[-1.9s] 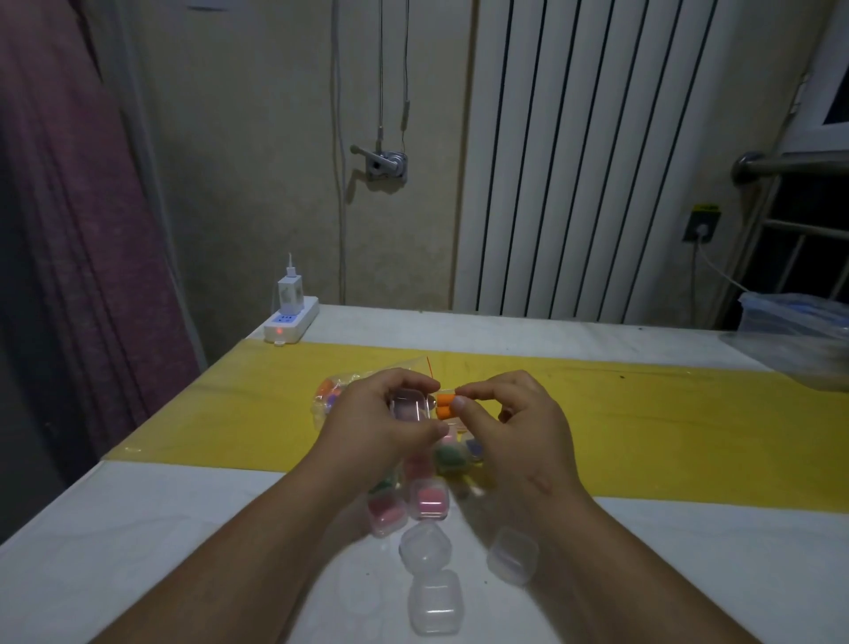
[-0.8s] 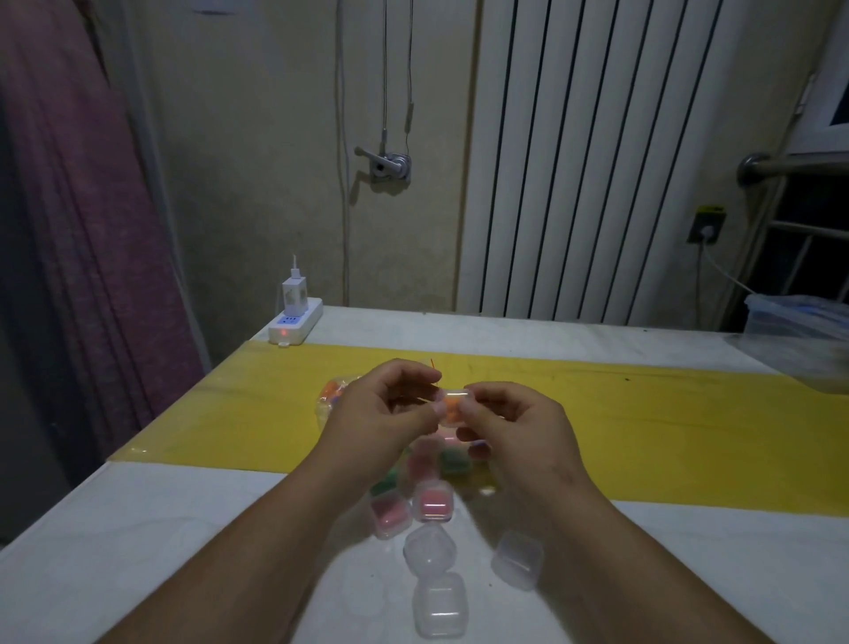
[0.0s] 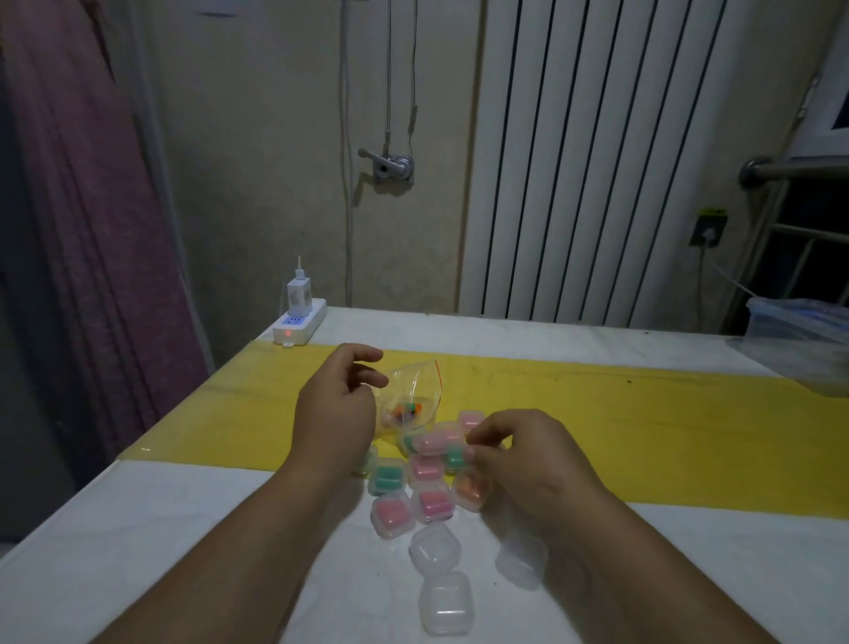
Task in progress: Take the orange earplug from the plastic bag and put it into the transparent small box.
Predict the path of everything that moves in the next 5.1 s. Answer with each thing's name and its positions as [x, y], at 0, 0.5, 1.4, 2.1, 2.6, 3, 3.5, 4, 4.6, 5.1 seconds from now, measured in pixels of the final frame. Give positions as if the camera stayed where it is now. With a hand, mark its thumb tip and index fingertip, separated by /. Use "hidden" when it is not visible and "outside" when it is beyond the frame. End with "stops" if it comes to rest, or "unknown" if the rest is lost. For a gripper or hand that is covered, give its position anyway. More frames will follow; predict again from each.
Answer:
clear plastic bag of earplugs: [401, 398] [389, 393] [381, 397] [375, 393] [397, 378] [387, 399] stops
pair of orange earplugs: [407, 412] [407, 412] [407, 412] [412, 394] [460, 393] [471, 414] [459, 403] [460, 406] [469, 406] [479, 409]
left hand: [355, 391]/[382, 358] [356, 405]/[375, 371] [354, 408]/[374, 381] [356, 411]/[376, 386] [414, 390]/[416, 390] [452, 427]/[457, 418] [438, 411]/[450, 384] [452, 428]/[446, 413] [450, 414]/[449, 396] [438, 546]/[470, 513]
right hand: [465, 451]/[469, 457] [456, 398]/[431, 395] [426, 393]/[415, 380] [408, 399]/[408, 399] [468, 391]/[464, 389] [469, 417]/[467, 409] [487, 409]/[488, 402] [477, 401]/[473, 397] [472, 409]/[477, 406] [485, 411]/[486, 407]

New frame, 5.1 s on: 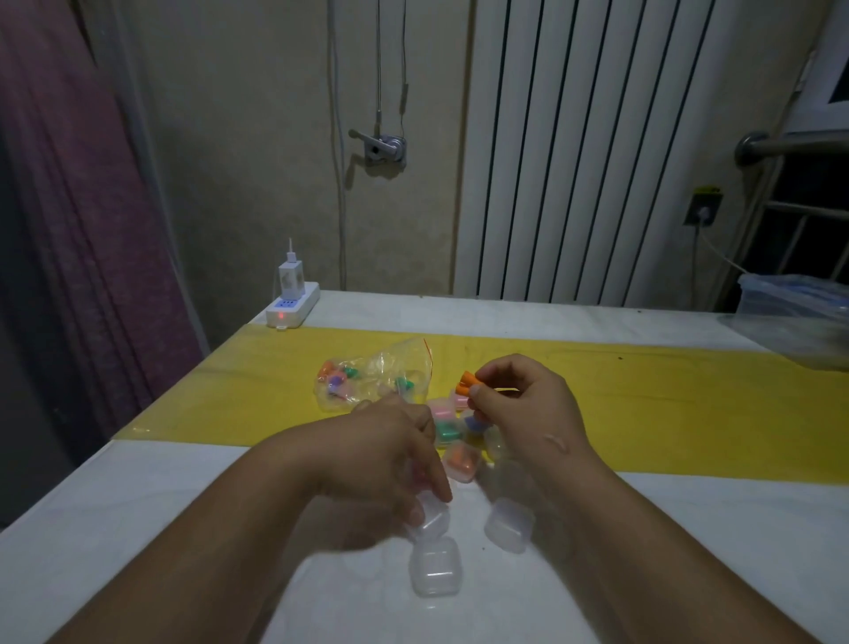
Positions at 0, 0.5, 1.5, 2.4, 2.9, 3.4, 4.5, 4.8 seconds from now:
small clear plastic box: [427, 517] [436, 422] [424, 398] [435, 387] [435, 391] [434, 386] [419, 389] [420, 390]
pair of orange earplugs: [468, 384] [468, 388] [452, 421] [451, 413] [452, 418] [456, 417] [441, 383] [440, 391]
left hand: [428, 514]/[459, 483] [431, 450]/[435, 424] [430, 421]/[442, 375] [434, 398]/[435, 379] [443, 406]/[433, 385] [428, 377]/[422, 362] [443, 410]/[439, 369] [443, 412]/[437, 371]
right hand: [474, 385]/[475, 381] [476, 389]/[469, 383] [452, 411]/[446, 412] [445, 395]/[438, 408] [444, 389]/[439, 405] [454, 395]/[449, 413] [446, 385]/[444, 381] [445, 380]/[442, 374]

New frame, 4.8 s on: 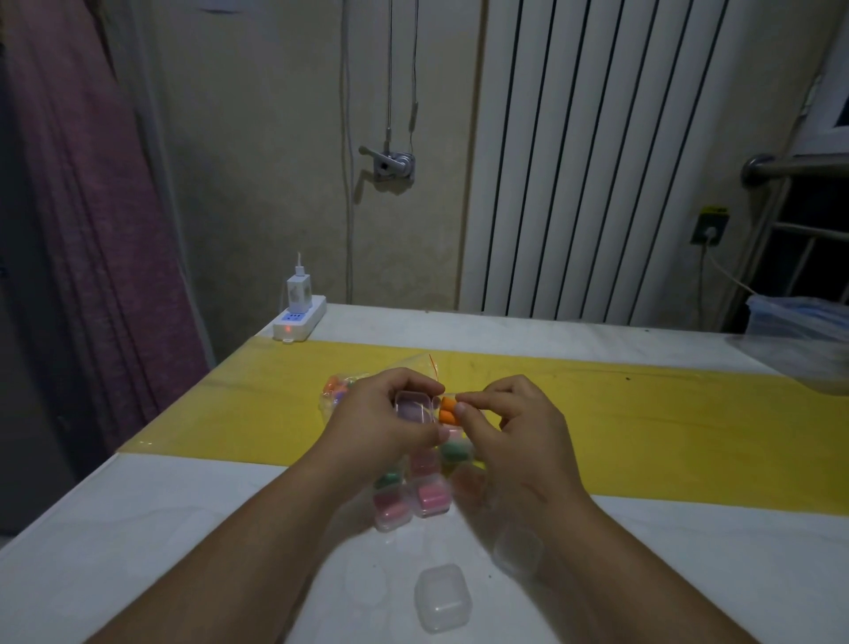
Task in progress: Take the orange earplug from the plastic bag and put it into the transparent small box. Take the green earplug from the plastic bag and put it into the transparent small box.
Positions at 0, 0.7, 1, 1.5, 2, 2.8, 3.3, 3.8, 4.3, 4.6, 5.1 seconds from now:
small clear plastic box: [427, 409] [439, 402] [449, 398] [451, 404] [457, 439] [449, 459] stops
clear plastic bag of earplugs: [361, 384] [361, 384] [361, 384] [361, 384] [361, 384] [379, 383] [351, 382] [351, 379] [341, 345] [347, 344] [348, 344]
pair of orange earplugs: [447, 410] [457, 410] [464, 403] [454, 405] [458, 441] [449, 460] stops
green earplug: hidden hidden hidden hidden hidden hidden [354, 386] [358, 378] [354, 364] [352, 355] [364, 366]
left hand: [450, 432]/[444, 391] [449, 417]/[447, 371] [422, 389]/[448, 374] [442, 410]/[447, 363] [385, 380]/[401, 367] [364, 394]/[373, 364] [322, 389]/[321, 364] [341, 394]/[327, 340] [345, 351]/[349, 349] [353, 364]/[350, 351] [352, 381]/[362, 361]
right hand: [453, 400]/[449, 394] [459, 406]/[466, 390] [465, 397]/[473, 386] [459, 390]/[459, 383] [449, 433]/[458, 419] [454, 385]/[437, 378] [421, 397]/[406, 399] [410, 396]/[405, 397] [379, 353]/[366, 333] [400, 358]/[375, 367] [380, 368]/[371, 370]

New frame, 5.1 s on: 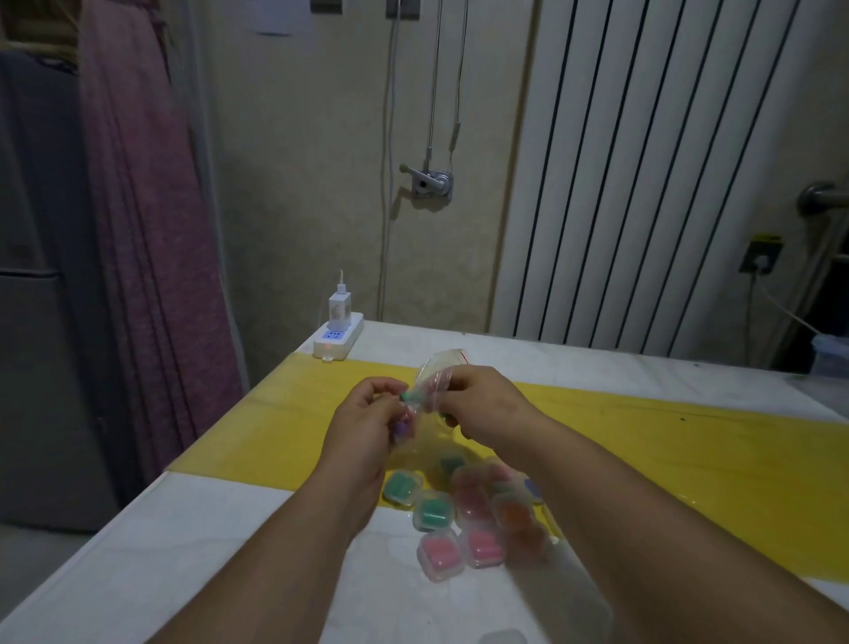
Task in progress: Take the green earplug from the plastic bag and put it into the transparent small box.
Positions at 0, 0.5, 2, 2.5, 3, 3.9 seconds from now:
left hand: [400, 412]/[411, 391] [410, 409]/[413, 395] [414, 400]/[416, 392] [410, 418]/[422, 400] [411, 407]/[424, 400] [411, 397]/[421, 402]
right hand: [430, 400]/[420, 402] [423, 398]/[427, 411] [403, 402]/[410, 408] [429, 398]/[427, 400] [434, 421]/[435, 422] [440, 421]/[419, 402]

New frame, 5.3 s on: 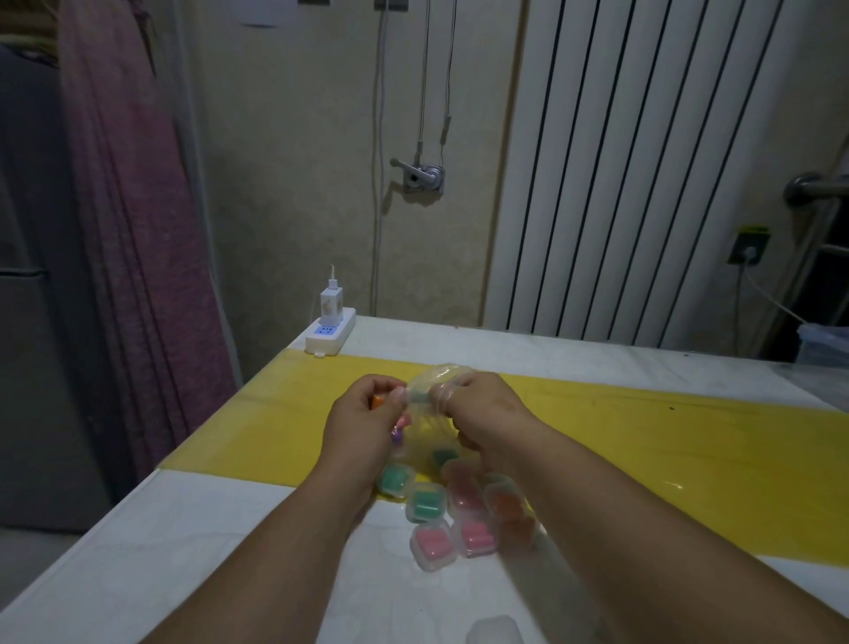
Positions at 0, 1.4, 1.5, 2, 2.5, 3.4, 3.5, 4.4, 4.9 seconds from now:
small clear plastic box: hidden [572, 603] [572, 603] [572, 603] [572, 603] [569, 558] [542, 494] [496, 435] [502, 440]
clear plastic bag of earplugs: [422, 401] [455, 432] stops
green earplug: [419, 396] [498, 451] [500, 450] [507, 454] [506, 456] [549, 443] [548, 443] [524, 472] [523, 477]
green earplug: hidden [548, 447] [540, 441] [516, 439] [513, 446] [556, 430] [556, 431] [524, 459] [523, 465]
left hand: [401, 385]/[410, 385] [485, 448]/[494, 437] [488, 451]/[494, 439] [495, 460]/[494, 444] [499, 461]/[496, 447] [572, 581]/[583, 527] [545, 520]/[554, 470] [499, 453]/[488, 426] [510, 451]/[496, 433]
right hand: [437, 399]/[439, 408] [536, 464]/[547, 437] [529, 456]/[542, 440] [527, 446]/[526, 443] [513, 459]/[519, 449] [559, 439]/[566, 432] [559, 443]/[569, 436] [522, 441]/[519, 457] [517, 444]/[512, 458]

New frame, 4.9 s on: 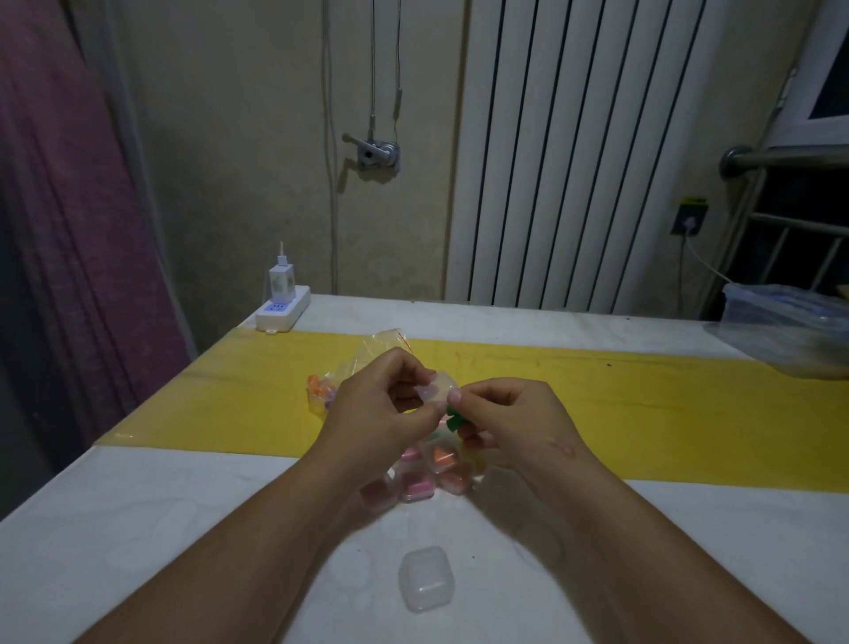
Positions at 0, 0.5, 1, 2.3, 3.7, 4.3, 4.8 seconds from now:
small clear plastic box: [436, 392] [429, 394] [438, 392] [419, 396] [446, 397] [470, 476] [449, 504]
green earplug: [455, 424] [455, 413] [453, 421] [435, 404] [445, 403] [469, 481] [448, 509]
green earplug: [455, 413] [453, 402] [454, 410] [439, 388] [445, 391] [474, 473] [453, 501]
left hand: [444, 401]/[430, 386] [442, 403]/[451, 377] [446, 393]/[431, 388] [439, 413]/[439, 376] [428, 386]/[435, 356] [385, 378]/[400, 359] [344, 393]/[368, 356]
right hand: [449, 394]/[446, 408] [456, 390]/[449, 398] [448, 383]/[443, 409] [445, 392]/[444, 392] [447, 384]/[449, 384] [465, 462]/[472, 453] [447, 420]/[459, 429]

